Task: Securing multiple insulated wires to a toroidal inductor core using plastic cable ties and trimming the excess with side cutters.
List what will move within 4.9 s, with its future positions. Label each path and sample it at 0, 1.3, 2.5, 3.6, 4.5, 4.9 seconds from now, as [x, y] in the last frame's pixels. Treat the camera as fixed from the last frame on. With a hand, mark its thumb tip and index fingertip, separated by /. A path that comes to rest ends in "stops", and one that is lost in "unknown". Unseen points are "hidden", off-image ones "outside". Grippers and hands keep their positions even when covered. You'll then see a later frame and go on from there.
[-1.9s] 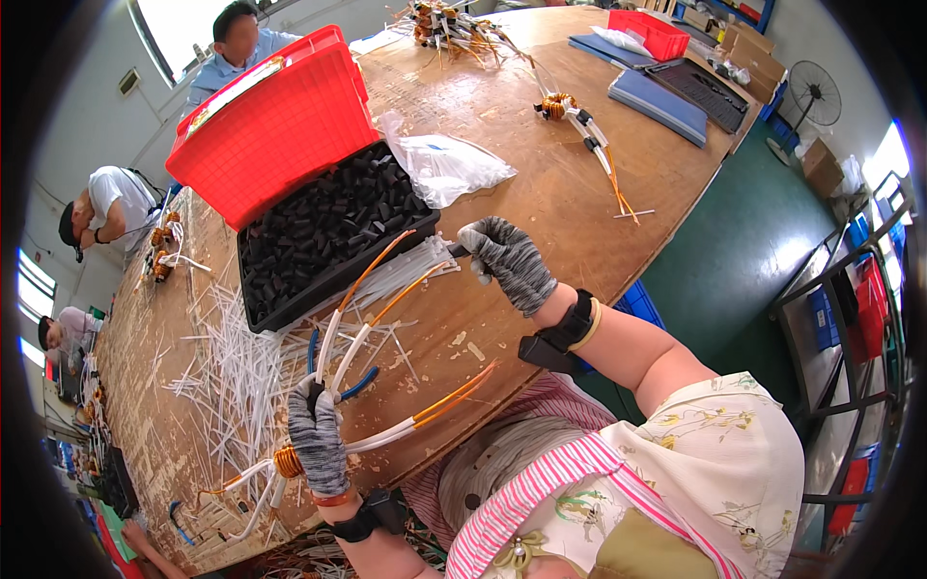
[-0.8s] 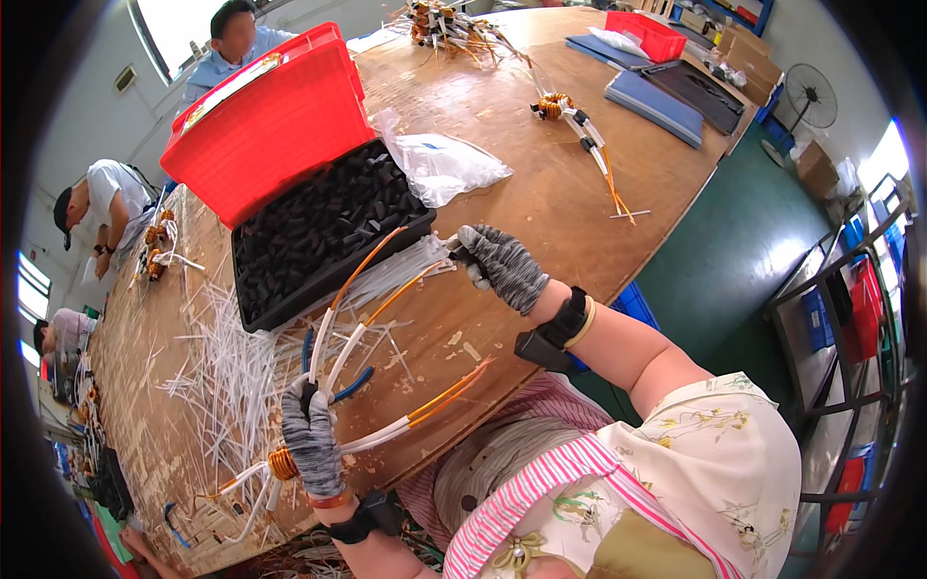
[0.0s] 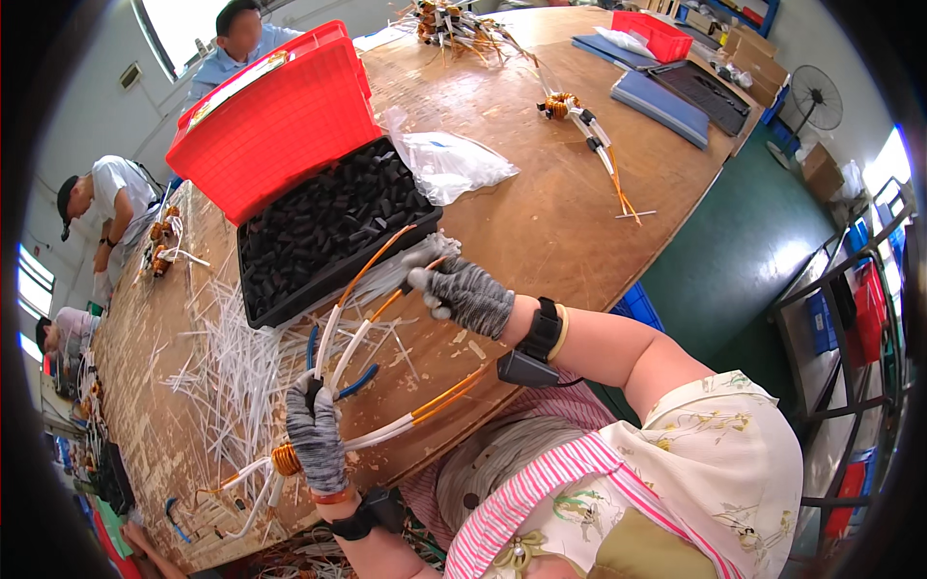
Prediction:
short black sleeve: [406, 287] [341, 373] [326, 393] [335, 395] stops
left hand: [320, 389]/[314, 377] [323, 403]/[314, 381] [321, 400]/[304, 371] [384, 439]/[376, 421] [369, 421]/[367, 407] [377, 427]/[372, 411]
right hand: [416, 277]/[405, 270] [354, 381]/[343, 365] [337, 396]/[321, 382] [440, 337]/[427, 342] [516, 296]/[514, 335] [431, 356]/[406, 364]

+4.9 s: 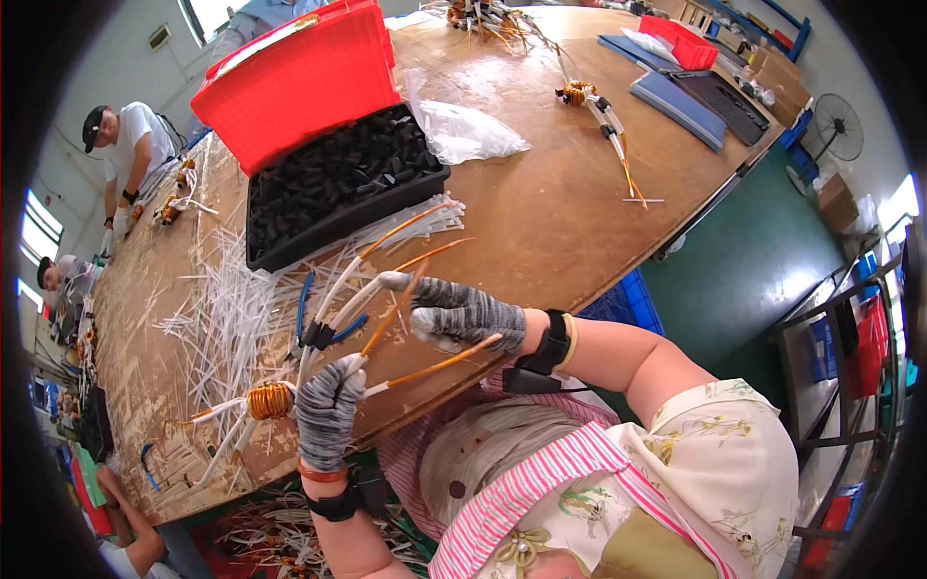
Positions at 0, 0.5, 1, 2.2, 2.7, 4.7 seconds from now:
short black sleeve: hidden [483, 249] [476, 271] [413, 292] [374, 360] hidden
right hand: [421, 299]/[394, 309] [487, 215]/[467, 233] [481, 283]/[457, 260] [427, 281]/[409, 273] [385, 371]/[372, 350] [418, 370]/[399, 384]

